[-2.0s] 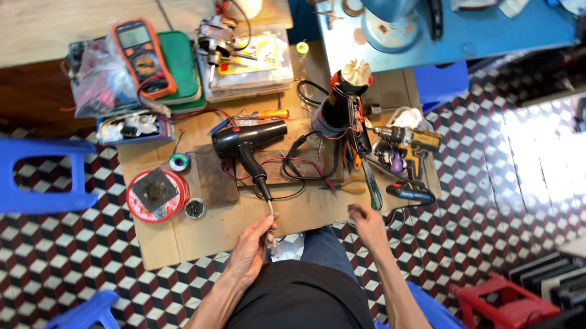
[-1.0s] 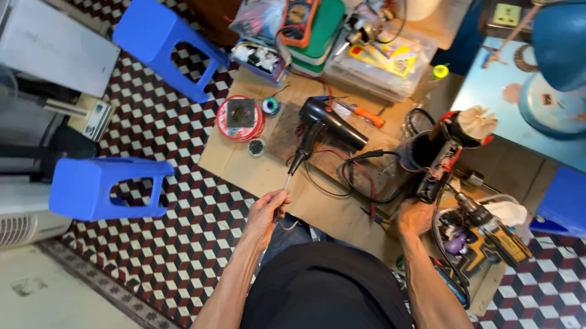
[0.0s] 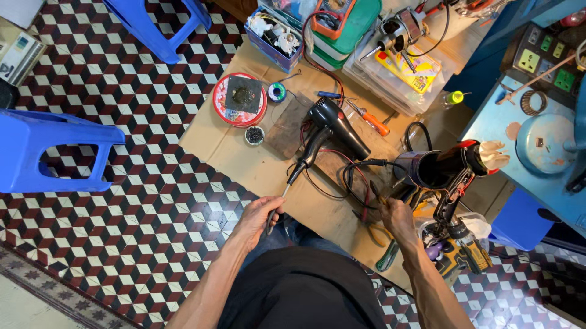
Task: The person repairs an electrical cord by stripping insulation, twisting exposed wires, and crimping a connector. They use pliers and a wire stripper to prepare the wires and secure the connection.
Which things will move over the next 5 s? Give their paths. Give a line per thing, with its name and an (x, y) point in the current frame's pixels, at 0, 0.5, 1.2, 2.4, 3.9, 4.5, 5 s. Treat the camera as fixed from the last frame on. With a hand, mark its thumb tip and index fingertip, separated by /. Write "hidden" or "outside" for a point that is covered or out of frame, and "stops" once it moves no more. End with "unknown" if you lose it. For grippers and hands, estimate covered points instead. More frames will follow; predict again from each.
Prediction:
grey electrical cord: (274, 210) (278, 209) (278, 200) (269, 198) (339, 213) (352, 193) (358, 191)
cutting pliers with orange-brown handles: (377, 195) (380, 201) (321, 196) (293, 194) hidden (337, 220) (337, 220)
left hand: (280, 198)/(282, 201) (284, 197)/(288, 200) (287, 190)/(290, 192) (279, 188)/(279, 185) (360, 187)/(356, 189) (396, 147)/(396, 142) (400, 136)/(397, 134)
right hand: (374, 198)/(377, 198) (375, 203)/(376, 211) (315, 206)/(315, 201) (278, 202)/(299, 204) (354, 198)/(358, 188) (369, 157)/(365, 152) (375, 151)/(371, 147)

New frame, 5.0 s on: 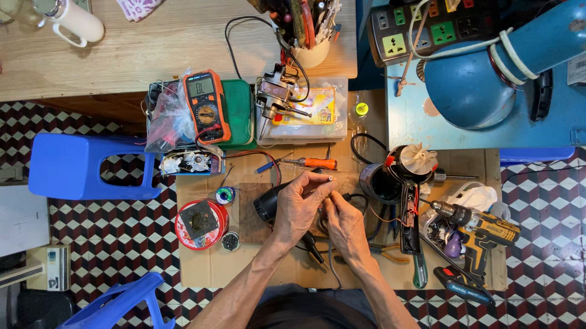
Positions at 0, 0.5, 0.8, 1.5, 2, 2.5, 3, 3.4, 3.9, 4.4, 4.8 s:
grey electrical cord: (331, 254) (307, 219) (300, 220) (305, 242) (289, 266) (311, 272) (291, 284) (292, 274) (302, 279) (294, 266) (312, 255)
green utility knife: (419, 269) (419, 269) (419, 269) (419, 269) (420, 253) (427, 255) (419, 258) (420, 264) (413, 265) (407, 265) (482, 251)
left hand: (331, 186)/(330, 182) (300, 198)/(303, 197) (245, 159)/(246, 160) (277, 200)/(282, 195) (276, 219)/(288, 204) (308, 237)/(309, 217) (281, 254)/(285, 241) (282, 240)/(285, 229) (301, 244)/(307, 235) (297, 227)/(305, 225) (312, 207)/(319, 205)
right hand: (328, 200)/(324, 195) (311, 242)/(312, 233) (375, 298)/(376, 294) (363, 298)/(364, 294) (422, 261)/(419, 256) (422, 257)/(417, 251) (392, 262)/(390, 255) (491, 280)/(480, 273) (400, 251)/(420, 237) (394, 269)/(407, 267) (465, 252)/(466, 258)

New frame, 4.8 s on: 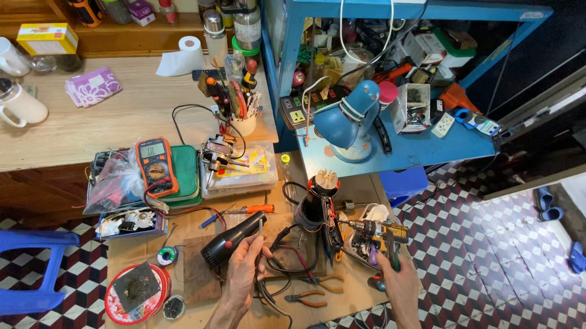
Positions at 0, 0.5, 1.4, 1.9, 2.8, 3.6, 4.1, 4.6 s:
grey electrical cord: (263, 288) (252, 250) (272, 259) (267, 264) (284, 248) (264, 277) (258, 289) (254, 295)
green utility knife: (392, 251) (380, 128) (326, 171) (330, 167) (369, 180) (282, 242) (277, 247) (276, 250)
left hand: (257, 240)/(263, 240) (240, 201)/(248, 199) (253, 211)/(265, 212) (253, 219)/(266, 221) (276, 192)/(283, 193) (262, 239)/(266, 232) (256, 244)/(260, 237) (257, 249)/(258, 242)
right hand: (382, 256)/(385, 263) (362, 129)/(368, 127) (326, 170)/(323, 161) (342, 170)/(325, 152) (360, 181)/(362, 180) (272, 250)/(271, 219) (265, 253)/(264, 227) (267, 256)/(263, 235)

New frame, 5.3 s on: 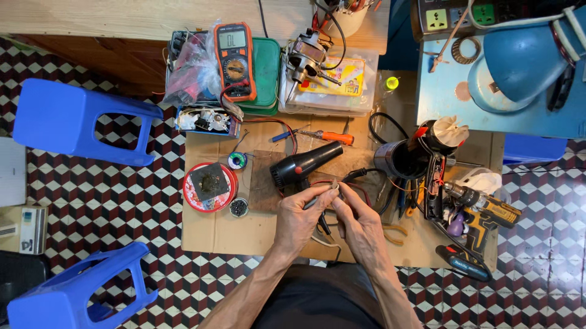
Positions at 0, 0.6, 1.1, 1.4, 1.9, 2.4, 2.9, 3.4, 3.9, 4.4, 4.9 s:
green utility knife: (348, 206) (356, 227) (352, 207) (351, 208) (350, 210) (351, 209) (352, 210) stops
left hand: (333, 195)/(335, 187) (323, 186)/(331, 185) (330, 192)/(337, 181) (331, 197)/(340, 185) (330, 199)/(338, 188) (330, 197)/(338, 187) (332, 197)/(339, 190) stops
right hand: (338, 202)/(337, 181) (355, 190)/(338, 194) (340, 208)/(353, 171) (339, 209)/(349, 174) (336, 208)/(342, 179) (338, 207)/(345, 177) (338, 207)/(345, 179) (342, 206)/(346, 179) (340, 207)/(345, 180) stops

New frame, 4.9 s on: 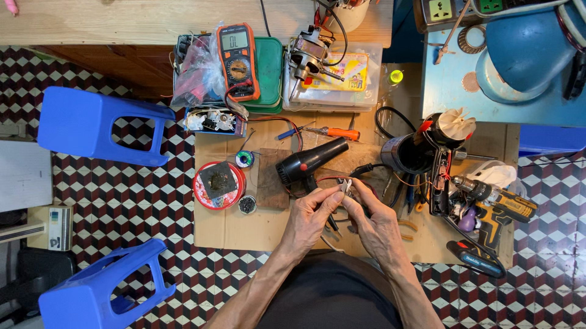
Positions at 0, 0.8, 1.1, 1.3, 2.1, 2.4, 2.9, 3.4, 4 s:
grey electrical cord: (325, 239) (324, 242) (324, 244) (324, 243) (325, 243) (324, 242) (324, 242) (328, 240) (334, 232)
green utility knife: (362, 207) (358, 204) (358, 206) (358, 206) (357, 204) (357, 204) (358, 208) (365, 235) (376, 231)
right hand: (348, 202)/(348, 180) (350, 209)/(351, 179) (346, 209)/(347, 183) (347, 209)/(347, 183) (349, 208)/(345, 186) (349, 209)/(345, 189) (353, 208)/(345, 192) (359, 198)/(347, 187) (367, 186)/(359, 184)

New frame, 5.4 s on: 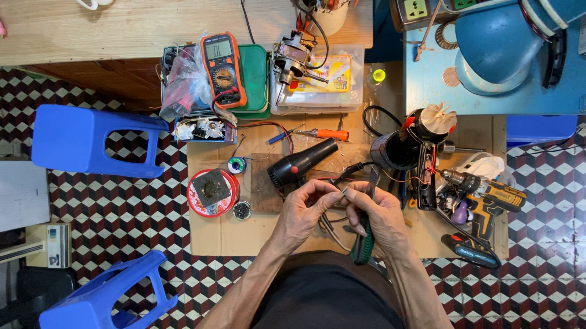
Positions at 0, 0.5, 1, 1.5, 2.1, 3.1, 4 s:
grey electrical cord: (331, 232) (333, 234) (346, 226) (348, 224) (350, 221) (343, 232) (352, 229)
green utility knife: (365, 227) (364, 232) (363, 231) (364, 226) (377, 227) (380, 238) (369, 243)
left hand: (335, 196)/(338, 194) (341, 200)/(342, 190) (338, 191)/(346, 183) (344, 190)/(348, 179) (356, 183)/(361, 184) (352, 199)/(357, 203) (352, 194)/(354, 191)
right hand: (354, 191)/(348, 194) (360, 195)/(355, 195) (362, 193)/(352, 189) (363, 188)/(356, 187) (375, 186)/(367, 182) (373, 198)/(366, 199) (371, 201)/(364, 201)

